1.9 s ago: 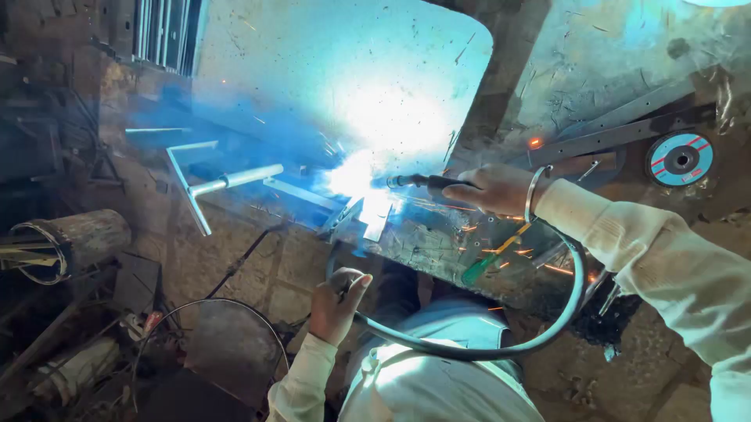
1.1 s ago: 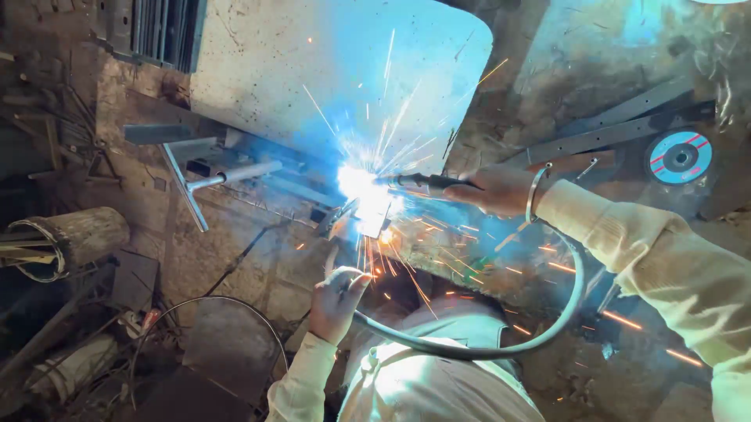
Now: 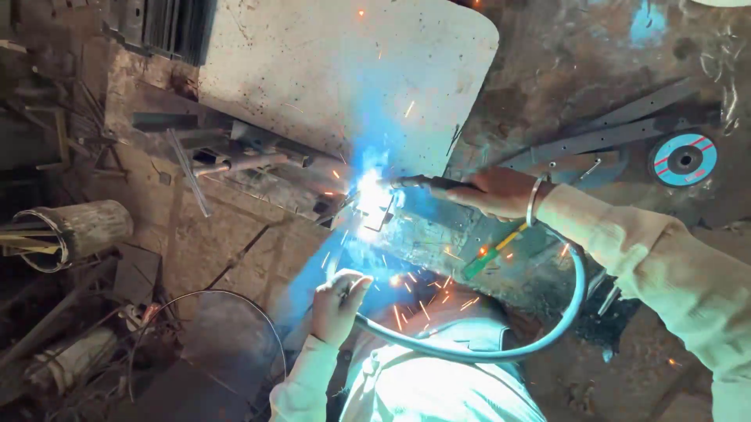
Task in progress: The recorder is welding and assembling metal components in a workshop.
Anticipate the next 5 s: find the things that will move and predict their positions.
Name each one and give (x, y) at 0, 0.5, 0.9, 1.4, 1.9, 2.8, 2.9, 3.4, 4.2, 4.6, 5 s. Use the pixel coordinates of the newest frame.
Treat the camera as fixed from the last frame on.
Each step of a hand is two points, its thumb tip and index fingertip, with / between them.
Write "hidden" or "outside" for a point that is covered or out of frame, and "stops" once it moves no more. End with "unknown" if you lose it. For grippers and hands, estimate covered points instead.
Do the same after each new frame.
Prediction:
black welding torch with cable: (448, 185) (452, 182) (572, 212) (432, 313) (394, 258) stops
left hand: (368, 280)/(363, 283) (365, 284)/(363, 286) (309, 277)/(309, 274) (327, 271)/(324, 265) (369, 245)/(352, 217) (380, 253)/(365, 236) (379, 253)/(364, 236) (378, 253)/(366, 240) (378, 252)/(365, 235) stops
right hand: (452, 197)/(475, 209) (455, 192)/(478, 209) (591, 220)/(559, 230) (434, 325)/(417, 322) (390, 280)/(398, 274) (385, 268)/(384, 266) (384, 270)/(383, 268) (385, 267)/(388, 269) (385, 268)/(383, 271) (384, 267)/(382, 268) (384, 268)/(391, 262)

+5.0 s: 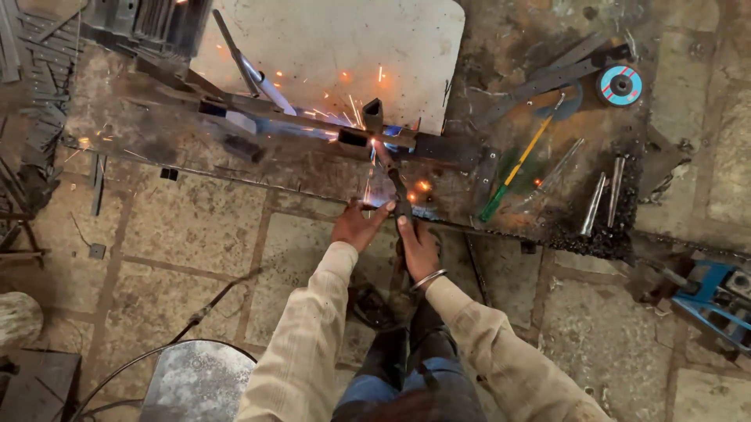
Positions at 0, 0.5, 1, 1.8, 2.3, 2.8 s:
black welding torch with cable: (404, 209) (441, 261) outside (371, 11) (331, 44) (343, 74)
left hand: (394, 206)/(366, 206) (356, 285)/(352, 271) (313, 286)/(299, 266) (200, 198)/(204, 192) (149, 164)/(162, 163) (205, 173)/(215, 172)
right hand: (402, 220)/(403, 224) (444, 273)/(415, 287) outside/(629, 266) outside (319, 38)/(329, 49) (329, 81)/(358, 63)

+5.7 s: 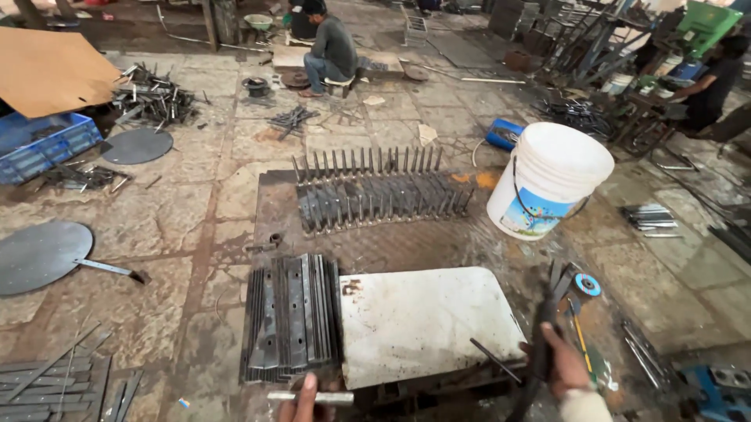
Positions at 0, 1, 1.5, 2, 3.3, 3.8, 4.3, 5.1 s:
black welding torch with cable: (546, 326) (356, 332) (332, 322) (332, 344) stops
short shiny metal rod: (311, 397) (212, 330) (239, 287) (278, 320) (395, 379) (392, 368) (391, 373) (391, 377)
left hand: (322, 399)/(311, 380) (207, 312)/(233, 330) (240, 274)/(254, 293) (282, 309)/(290, 323) (401, 381)/(402, 370) (398, 369)/(389, 368) (393, 393)/(389, 370) (392, 384)/(392, 382)
right hand: (547, 327)/(541, 325) (380, 376)/(402, 353) (337, 367)/(375, 363) (316, 421)/(350, 404) unknown

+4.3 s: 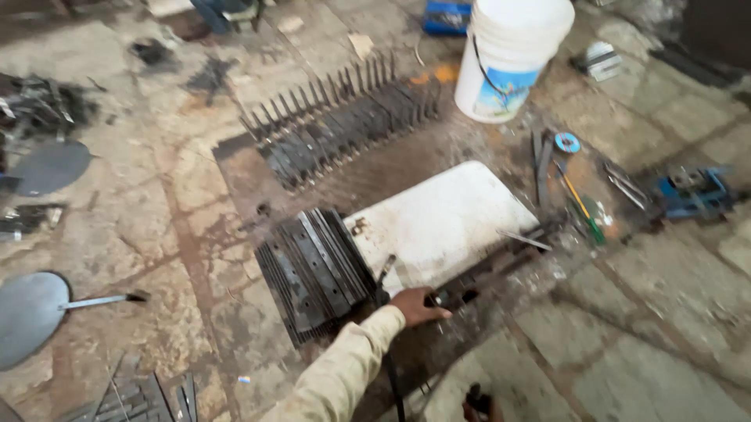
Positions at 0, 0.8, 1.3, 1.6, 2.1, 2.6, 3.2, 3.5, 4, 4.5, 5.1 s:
black welding torch with cable: (380, 298) (380, 298) (380, 298) (380, 298) (380, 298) (380, 298) (380, 298) (380, 298) (383, 309) (370, 321) (424, 399)
short shiny metal rod: (437, 300) (437, 299) (443, 279) (437, 268) (463, 276) (460, 281) (465, 293) (459, 295) hidden hidden hidden
dark flat metal piece: (478, 401) (454, 414) outside outside outside (461, 373) (472, 285) (465, 283) (468, 293) (471, 291) (477, 288)
left hand: (447, 317)/(433, 298) (444, 311)/(440, 307) (448, 284)/(450, 292) (442, 277)/(438, 278) (465, 285)/(468, 280) (463, 294)/(459, 288) (462, 300)/(464, 292) (458, 304)/(460, 294) (465, 311)/(456, 300) stops
right hand: (467, 401)/(473, 399) (448, 420)/(457, 419) outside outside outside (459, 384)/(478, 388) (474, 299)/(495, 295) (470, 297)/(490, 290) (373, 327)/(398, 318) (362, 358)/(384, 336) outside

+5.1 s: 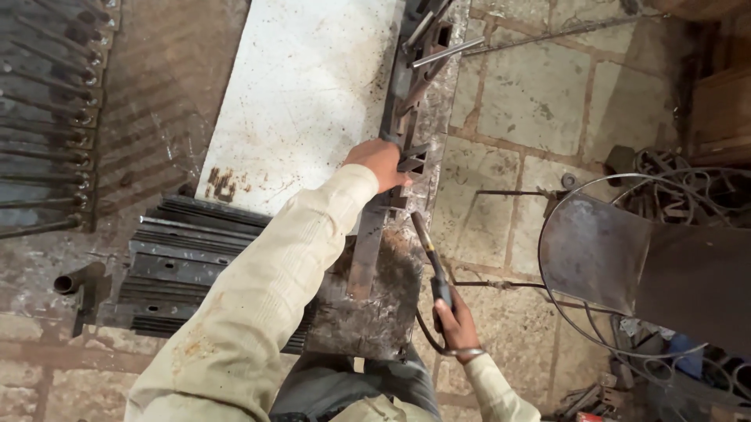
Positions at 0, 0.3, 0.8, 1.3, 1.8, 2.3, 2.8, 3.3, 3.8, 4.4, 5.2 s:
black welding torch with cable: (440, 287) (424, 262) (417, 250) (413, 251) (416, 248) (413, 246) (429, 267) (501, 352) outside (111, 236) (243, 140)
dark flat metal piece: (413, 155) (416, 152) (416, 155) (417, 155) (419, 155) (418, 155) (421, 155) (398, 163) stops
left hand: (409, 182)/(387, 171) (410, 181)/(389, 170) (409, 182)/(389, 166) (411, 183)/(390, 169) (410, 184)/(392, 170) (410, 184)/(393, 169) (415, 182)/(393, 168) (366, 189)/(360, 183) (428, 375)/(419, 380) (247, 215)/(268, 250) (295, 179)/(300, 211)
right hand: (438, 302)/(438, 287) (426, 270)/(426, 267) (421, 252)/(416, 260) (414, 253)/(415, 264) (414, 252)/(415, 271) (412, 252)/(413, 272) (429, 271)/(424, 267) (503, 334)/(487, 334) (422, 375)/(442, 351) (224, 287)/(267, 259) (265, 207)/(298, 213)

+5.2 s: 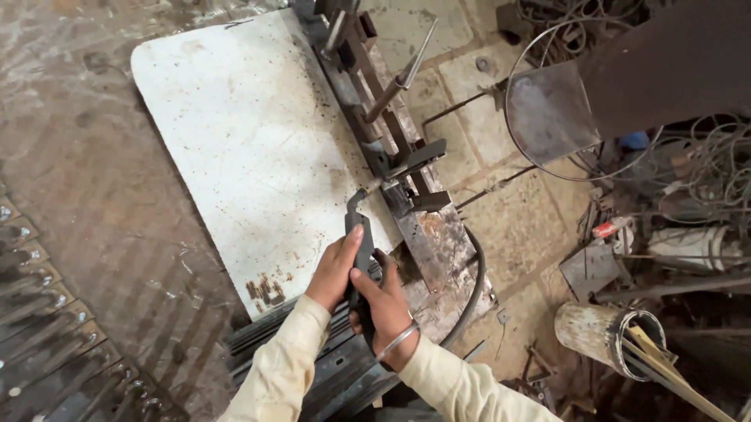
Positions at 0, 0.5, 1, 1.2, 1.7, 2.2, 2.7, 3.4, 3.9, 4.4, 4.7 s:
black welding torch with cable: (359, 240) (359, 236) (360, 236) (360, 236) (359, 238) (363, 238) (367, 242) (393, 246) (406, 246) (415, 248) (417, 248)
left hand: (357, 231)/(368, 251) (357, 222)/(364, 248) (357, 223)/(366, 248) (357, 223)/(366, 245) (356, 224)/(364, 248) (360, 226)/(370, 248) (365, 230)/(374, 249) (389, 235)/(396, 244) (401, 237)/(403, 237) (409, 237)/(419, 243) (411, 236)/(420, 243)
right hand: (356, 272)/(372, 254) (355, 263)/(366, 248) (357, 263)/(365, 247) (358, 262)/(365, 247) (358, 267)/(369, 247) (364, 267)/(370, 252) (371, 271)/(378, 252) (407, 274)/(404, 253) (426, 273)/(417, 251) (436, 273)/(422, 252) (439, 271)/(423, 251)

